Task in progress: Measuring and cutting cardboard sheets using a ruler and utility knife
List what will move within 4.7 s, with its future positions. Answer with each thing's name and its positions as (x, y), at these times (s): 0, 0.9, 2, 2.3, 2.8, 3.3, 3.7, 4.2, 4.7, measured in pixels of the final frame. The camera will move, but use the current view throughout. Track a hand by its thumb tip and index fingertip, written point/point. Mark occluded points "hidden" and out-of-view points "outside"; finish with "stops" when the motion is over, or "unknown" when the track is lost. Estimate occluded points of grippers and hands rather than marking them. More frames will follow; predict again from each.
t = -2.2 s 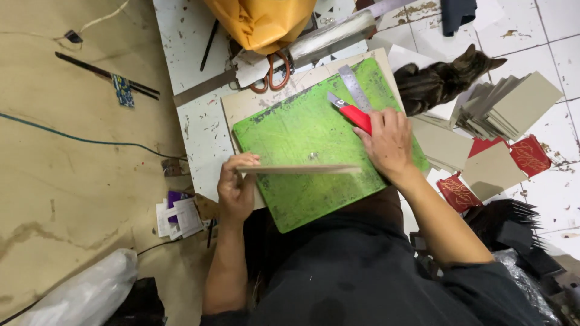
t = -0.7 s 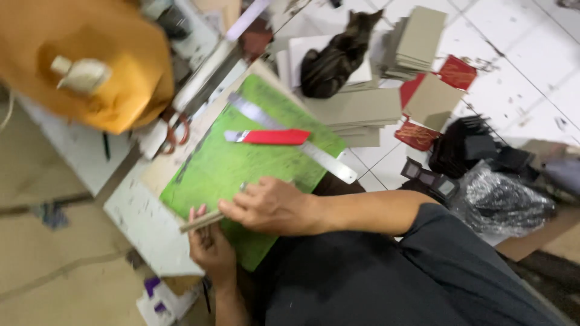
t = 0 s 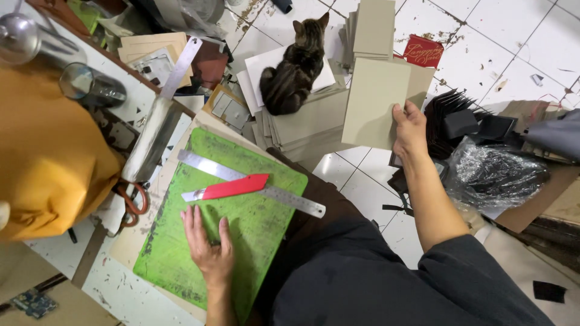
short grey cardboard pieces: (376, 102) (366, 34) stops
long grey cardboard strips: (310, 120) (310, 120) (310, 120) (320, 107) (322, 110) (320, 110) (305, 110) (271, 152) (169, 262)
red utility knife: (228, 187) (228, 187) (228, 187) (228, 187) (228, 187) (228, 187) (228, 187) (228, 187) (232, 175)
left hand: (224, 220)/(196, 208) (225, 209)/(197, 195) (231, 204)/(203, 191) (232, 204)/(206, 193) (232, 205)/(204, 193) (232, 201)/(203, 190) (228, 209)/(198, 197) (215, 234)/(193, 219) (147, 302)/(146, 294)
right hand: (395, 104)/(393, 99) (339, 127)/(347, 127) (327, 117)/(328, 115) (317, 138)/(305, 102) (323, 139)/(304, 108) (327, 137)/(305, 105) (336, 141)/(314, 93) (326, 173)/(286, 110) (244, 237)/(170, 241)

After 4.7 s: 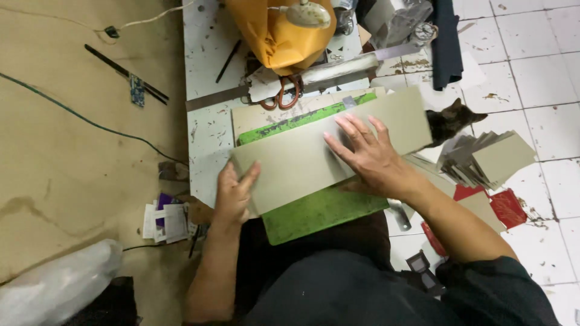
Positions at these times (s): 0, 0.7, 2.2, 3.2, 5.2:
long grey cardboard strips: (328, 149) (272, 180) (305, 195) (305, 183) (319, 184)
red utility knife: (367, 144) (376, 138) (425, 166) (487, 172) hidden
short steel ruler: (350, 103) (350, 103) (349, 116) (405, 131) (243, 141)
left hand: (254, 162)/(248, 157) (193, 207)/(190, 199) (214, 220)/(202, 207) (227, 191)/(221, 202) (238, 185)/(234, 181)
right hand: (349, 189)/(326, 139) (383, 156)/(396, 150) (411, 171)/(407, 161) (466, 184)/(473, 180) unknown

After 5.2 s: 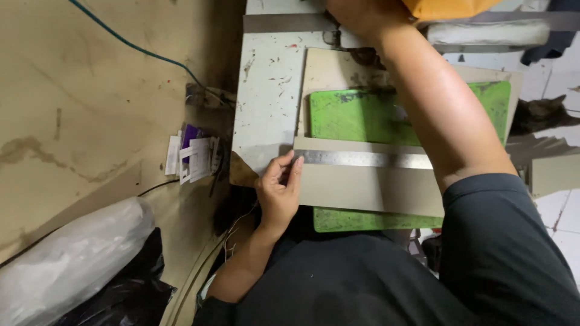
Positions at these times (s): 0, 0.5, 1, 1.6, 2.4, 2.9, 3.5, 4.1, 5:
short steel ruler: (376, 160) (380, 157) (383, 162) (387, 163) (390, 160) (383, 160) (384, 160) (395, 161) (374, 199)
black pen: hidden (456, 149) (465, 176) (465, 177) (486, 164) (471, 161) (472, 161) (487, 186) (436, 217)
left hand: (299, 161)/(295, 153) (300, 160)/(296, 154) (301, 158)/(294, 154) (302, 160)/(295, 155) (302, 158)/(294, 150) (302, 157)/(293, 150) (303, 157)/(294, 150) (304, 159)/(295, 151) (302, 200)/(291, 188)

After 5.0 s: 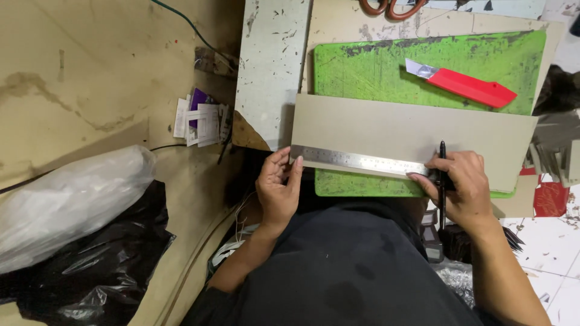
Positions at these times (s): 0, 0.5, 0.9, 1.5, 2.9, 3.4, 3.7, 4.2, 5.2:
short steel ruler: (376, 164) (374, 164) (387, 164) (380, 166) (381, 165) (382, 165) (379, 165) (372, 147) hidden
black pen: (442, 184) (441, 185) (498, 182) (465, 171) (464, 170) (466, 170) (442, 183) (442, 185) outside
left hand: (301, 161)/(290, 149) (298, 159)/(290, 148) (298, 161)/(289, 149) (298, 160)/(289, 150) (297, 159)/(289, 150) (298, 159)/(289, 149) (297, 159)/(289, 148) (295, 158)/(288, 146) (299, 132)/(282, 105)
right hand: (415, 178)/(430, 165) (414, 175)/(426, 166) (476, 170)/(450, 163) (415, 165)/(419, 162) (414, 164)/(417, 161) (416, 163)/(419, 160) (436, 179)/(433, 164) (440, 173)/(433, 165) outside

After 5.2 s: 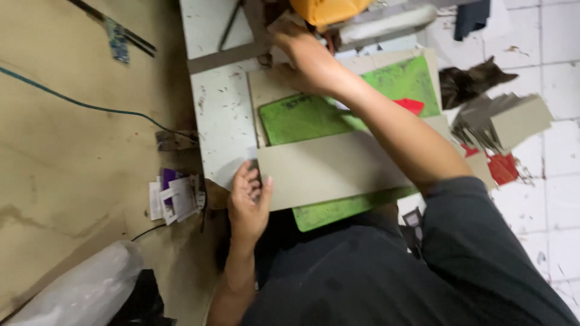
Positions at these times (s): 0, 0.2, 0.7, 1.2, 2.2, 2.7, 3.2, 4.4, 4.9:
long grey cardboard strips: (358, 165) (358, 165) (358, 165) (358, 165) (357, 161) (380, 153) (386, 157) (366, 146) (367, 144)
red utility knife: (403, 107) (403, 107) (403, 107) (403, 107) (459, 129) (519, 142) (513, 163) (476, 103) (458, 108)
left hand: (269, 181)/(248, 162) (270, 169)/(250, 150) (227, 75)/(205, 58) (238, 20)/(231, 9) (265, 152)/(258, 144) (266, 172)/(259, 162) (274, 179)/(260, 165) (273, 162)/(269, 166) (228, 102)/(236, 93)
right hand: (282, 70)/(264, 42) (384, 119)/(388, 88) (371, 113)/(384, 86) (372, 113)/(381, 92) (434, 134)/(449, 130) (480, 136)/(487, 139) (475, 142)/(491, 135) (451, 110)/(453, 109) (434, 125)/(444, 96)

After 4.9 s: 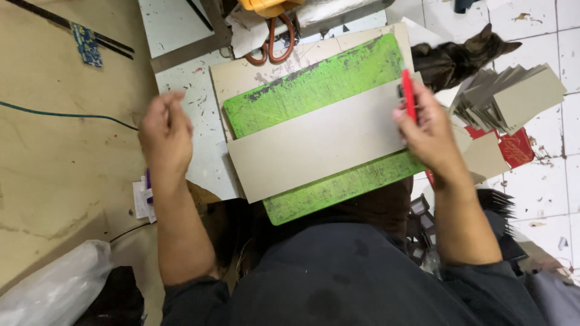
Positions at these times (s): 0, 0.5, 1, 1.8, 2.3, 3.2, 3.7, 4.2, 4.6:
red utility knife: (409, 95) (375, 101) (379, 105) (415, 204) (539, 130) (468, 112) (467, 110) (464, 111) (462, 111)
short steel ruler: hidden hidden hidden (348, 128) (438, 134) (398, 140) stops
left hand: (176, 104)/(184, 95) (204, 8)/(191, 28) outside (341, 193)/(337, 186) (325, 168)/(320, 161) (310, 175)/(337, 161) (310, 175)/(336, 160) (311, 170)/(340, 161) (316, 169)/(341, 161)
right hand: (396, 113)/(406, 81) (366, 119)/(373, 89) (370, 119)/(376, 91) (391, 207)/(392, 194) (511, 147)/(530, 147) (459, 132)/(485, 122) (457, 130)/(486, 119) (452, 132)/(482, 117) (452, 132)/(482, 115)

